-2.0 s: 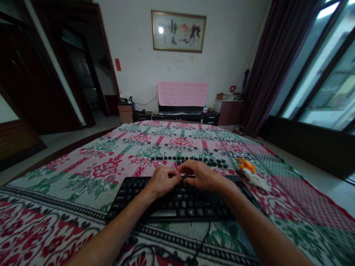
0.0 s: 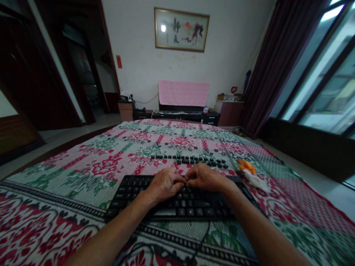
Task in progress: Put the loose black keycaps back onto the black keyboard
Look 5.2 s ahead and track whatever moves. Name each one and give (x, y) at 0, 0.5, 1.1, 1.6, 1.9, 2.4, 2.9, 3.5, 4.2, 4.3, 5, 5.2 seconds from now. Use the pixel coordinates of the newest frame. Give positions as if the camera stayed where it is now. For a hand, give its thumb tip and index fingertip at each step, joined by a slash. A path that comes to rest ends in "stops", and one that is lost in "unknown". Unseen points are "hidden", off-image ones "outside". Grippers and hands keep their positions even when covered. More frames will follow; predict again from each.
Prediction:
black keycap: (185, 182) (185, 183) (185, 183) (185, 180) (185, 180) (184, 179) (184, 180) (184, 181) (184, 173) (186, 173) (182, 171) (182, 174)
left hand: (183, 185)/(187, 183) (184, 184)/(187, 183) (183, 184)/(187, 183) (179, 182)/(184, 184) (180, 182)/(183, 185) (182, 185)/(181, 189) (182, 187)/(183, 188) (179, 183)/(185, 184) (184, 176)/(189, 175) (183, 174)/(188, 171) (179, 173)/(183, 177) (180, 174)/(183, 180)
right hand: (191, 183)/(189, 187) (191, 184)/(187, 184) (190, 181)/(190, 185) (193, 182)/(186, 184) (192, 181)/(189, 186) (191, 181)/(192, 186) (189, 181)/(190, 185) (192, 184)/(186, 185) (189, 173)/(187, 177) (189, 172)/(187, 177) (188, 174)/(181, 171) (188, 175)/(182, 173)

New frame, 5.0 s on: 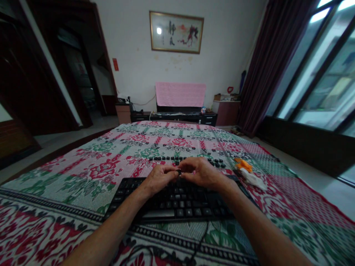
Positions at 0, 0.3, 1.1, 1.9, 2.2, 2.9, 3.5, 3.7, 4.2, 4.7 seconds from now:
black keycap: (180, 172) (179, 175) (184, 184) (183, 185) (183, 185) hidden hidden hidden hidden hidden
left hand: (177, 174)/(181, 178) (178, 175)/(181, 181) (178, 185)/(186, 184) (180, 186)/(184, 185) (179, 189)/(184, 190) (170, 175)/(170, 177) (170, 177)/(166, 185) stops
right hand: (186, 175)/(179, 172) (186, 175)/(180, 173) (189, 185)/(188, 186) (188, 182)/(189, 187) (188, 183)/(189, 187) (187, 184)/(190, 185) (187, 182)/(188, 184) (189, 186)/(184, 184) (188, 186)/(187, 188) (188, 186)/(187, 187)

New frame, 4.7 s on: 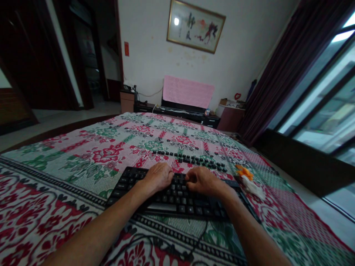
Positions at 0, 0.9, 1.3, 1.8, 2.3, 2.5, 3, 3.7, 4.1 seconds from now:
black keycap: (180, 160) (180, 160) (180, 159) (189, 164) (192, 180) (192, 181) (191, 180) (191, 180) (196, 172)
right hand: (192, 185)/(190, 185) (189, 176)/(190, 182) (183, 161)/(179, 158) (193, 167)/(187, 163) (199, 184)/(191, 182) (198, 184)/(192, 185) (197, 184)/(193, 184) (196, 181)/(192, 184) (198, 173)/(194, 175)

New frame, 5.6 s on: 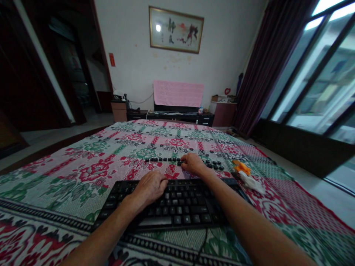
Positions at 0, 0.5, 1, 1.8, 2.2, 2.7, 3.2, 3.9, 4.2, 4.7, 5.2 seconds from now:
black keycap: hidden (185, 169) (183, 184) (182, 187) (182, 187) (181, 186) (179, 179) (178, 174) (177, 177) (175, 173) (183, 178)
left hand: (168, 180)/(164, 186) (168, 180)/(165, 186) (168, 180)/(166, 185) (168, 180)/(166, 185) (168, 180)/(164, 186) (167, 180)/(164, 187) (178, 181)/(185, 176) (176, 176)/(180, 172) (176, 177)/(179, 174) (174, 174)/(175, 168) (170, 171)/(172, 169)
right hand: (184, 165)/(183, 164) (191, 170)/(186, 171) (191, 184)/(182, 185) (190, 188)/(186, 191) (187, 190)/(184, 189) (186, 188)/(186, 190) (185, 180)/(180, 179) (182, 177)/(175, 173) (182, 178)/(173, 174) (178, 175)/(176, 172) (187, 180)/(184, 180)

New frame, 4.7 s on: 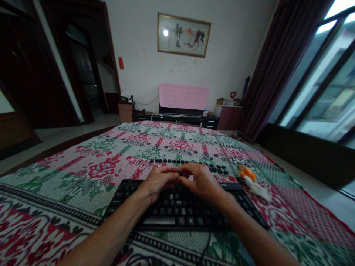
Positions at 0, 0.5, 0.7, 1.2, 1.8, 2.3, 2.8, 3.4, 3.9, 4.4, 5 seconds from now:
black keycap: (180, 174) (187, 179) (186, 186) (186, 187) (184, 188) stops
left hand: (179, 175)/(180, 170) (175, 172)/(176, 170) (174, 175)/(176, 173) (177, 178)/(179, 178) (181, 189)/(186, 188) (180, 191)/(188, 191) (181, 189)/(186, 189) (179, 189)/(184, 191) stops
right hand: (183, 177)/(180, 174) (191, 182)/(188, 182) (191, 189)/(188, 189) (190, 190)/(188, 191) (190, 189)/(189, 193) (189, 187)/(188, 192) (189, 186)/(190, 191) (190, 190)/(189, 193) (190, 191)/(189, 193) (190, 190)/(189, 193) (187, 189)/(187, 188)

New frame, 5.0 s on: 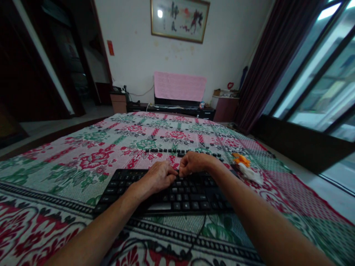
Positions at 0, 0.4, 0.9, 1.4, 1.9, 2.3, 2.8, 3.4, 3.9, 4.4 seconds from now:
black keycap: (179, 177) (179, 177) (180, 175) (178, 175) (178, 176) (178, 176) (179, 177) (185, 171) (185, 174) (186, 172)
right hand: (184, 176)/(183, 176) (182, 178)/(183, 175) (188, 177)/(181, 177) (186, 177)/(186, 182) (187, 176)/(184, 180) (185, 177)/(186, 181) (186, 178)/(185, 180) (190, 172)/(186, 173) (189, 175)/(186, 178) (190, 171)/(190, 177)

